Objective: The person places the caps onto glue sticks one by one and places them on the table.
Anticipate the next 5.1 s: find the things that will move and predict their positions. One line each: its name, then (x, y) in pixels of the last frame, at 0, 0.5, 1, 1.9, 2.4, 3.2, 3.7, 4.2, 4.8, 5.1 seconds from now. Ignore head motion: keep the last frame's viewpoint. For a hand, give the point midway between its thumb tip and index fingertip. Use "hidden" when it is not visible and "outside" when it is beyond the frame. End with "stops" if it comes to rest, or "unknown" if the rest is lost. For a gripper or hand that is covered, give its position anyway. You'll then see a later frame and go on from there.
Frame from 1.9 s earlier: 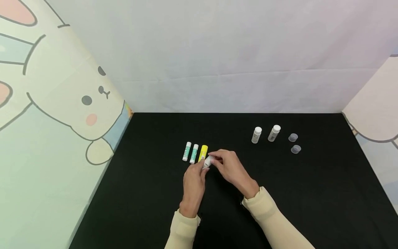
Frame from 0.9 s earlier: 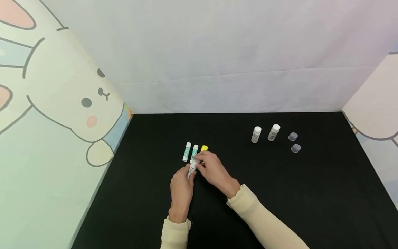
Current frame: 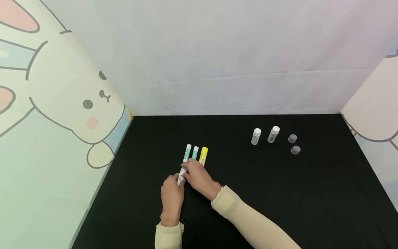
left hand: (182, 182) (181, 181) (180, 181) (180, 176) (195, 166) (222, 159) (225, 157) (230, 155) (239, 150) (243, 149)
right hand: (181, 171) (180, 171) (181, 172) (187, 168) (200, 160) (226, 152) (236, 150) (250, 149) (271, 147) (281, 147)

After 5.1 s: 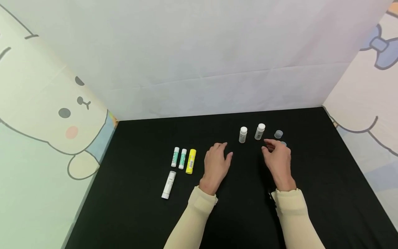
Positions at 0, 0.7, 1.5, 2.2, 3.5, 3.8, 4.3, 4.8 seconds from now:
white glue stick: (243, 135) (243, 135) (243, 135) (243, 135) (241, 138) (240, 139) (235, 142) (230, 146)
clear plastic cap: (284, 144) (284, 144) (284, 144) (282, 145) (277, 145) (274, 145) (268, 144) (260, 144)
left hand: (231, 149) (237, 140) (243, 135) (246, 135) (244, 139) (242, 140) (238, 144) (233, 147)
right hand: (268, 144) (284, 143) (287, 144) (285, 145) (283, 143) (280, 143) (273, 143) (265, 142)

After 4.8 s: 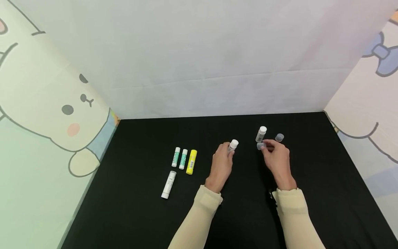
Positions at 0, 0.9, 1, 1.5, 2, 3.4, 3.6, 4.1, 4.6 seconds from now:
white glue stick: (231, 147) (223, 154) (222, 154) (219, 157) (216, 160) (211, 166) (211, 166) (211, 168) (208, 171)
clear plastic cap: (261, 146) (247, 145) (246, 146) (237, 148) (230, 149) (217, 157) (216, 158) (215, 160) (212, 163)
left hand: (234, 149) (226, 156) (225, 156) (221, 159) (218, 161) (213, 168) (213, 169) (214, 170) (212, 174)
right hand: (266, 144) (251, 144) (250, 144) (241, 147) (234, 148) (218, 157) (217, 158) (215, 161) (213, 163)

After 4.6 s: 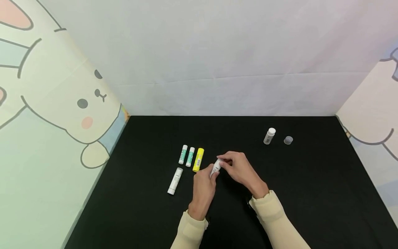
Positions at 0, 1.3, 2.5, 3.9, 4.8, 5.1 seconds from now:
white glue stick: (215, 169) (206, 174) (192, 178) (185, 181) stops
clear plastic cap: (219, 162) (210, 166) (195, 170) (187, 173) stops
left hand: (218, 173) (210, 177) (194, 181) (185, 186) stops
right hand: (219, 162) (210, 166) (193, 172) (184, 177) (186, 180) (189, 175)

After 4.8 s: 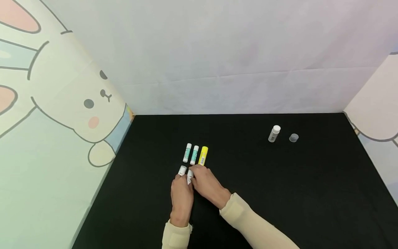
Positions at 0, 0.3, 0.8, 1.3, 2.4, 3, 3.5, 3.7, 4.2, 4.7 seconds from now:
left hand: (189, 184) (189, 182) (201, 174) (216, 172) (234, 165) (244, 159) (253, 150) (256, 148) (262, 142) (268, 139)
right hand: (190, 178) (193, 173) (204, 166) (220, 159) (259, 150) (280, 146) (292, 143) (296, 142) (300, 139) (299, 137)

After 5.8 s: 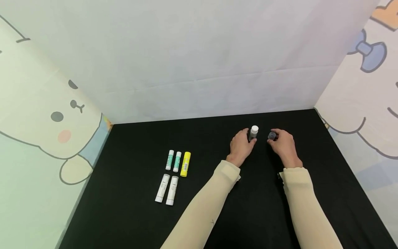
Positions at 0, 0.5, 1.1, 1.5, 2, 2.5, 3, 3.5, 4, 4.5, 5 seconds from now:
white glue stick: (253, 133) (252, 133) (251, 135) (249, 137) (246, 142) (239, 148) (232, 152) (226, 155) (221, 159) (216, 162) (211, 164)
clear plastic cap: (272, 136) (271, 137) (270, 136) (269, 137) (266, 138) (259, 139) (251, 141) (245, 142) (238, 145) (230, 149) (221, 152)
left hand: (254, 134) (257, 135) (255, 136) (253, 139) (249, 146) (243, 151) (236, 155) (230, 158) (224, 162) (220, 164) (215, 167)
right hand: (273, 135) (273, 136) (273, 135) (272, 135) (270, 136) (264, 137) (256, 139) (249, 141) (242, 145) (233, 149) (224, 152)

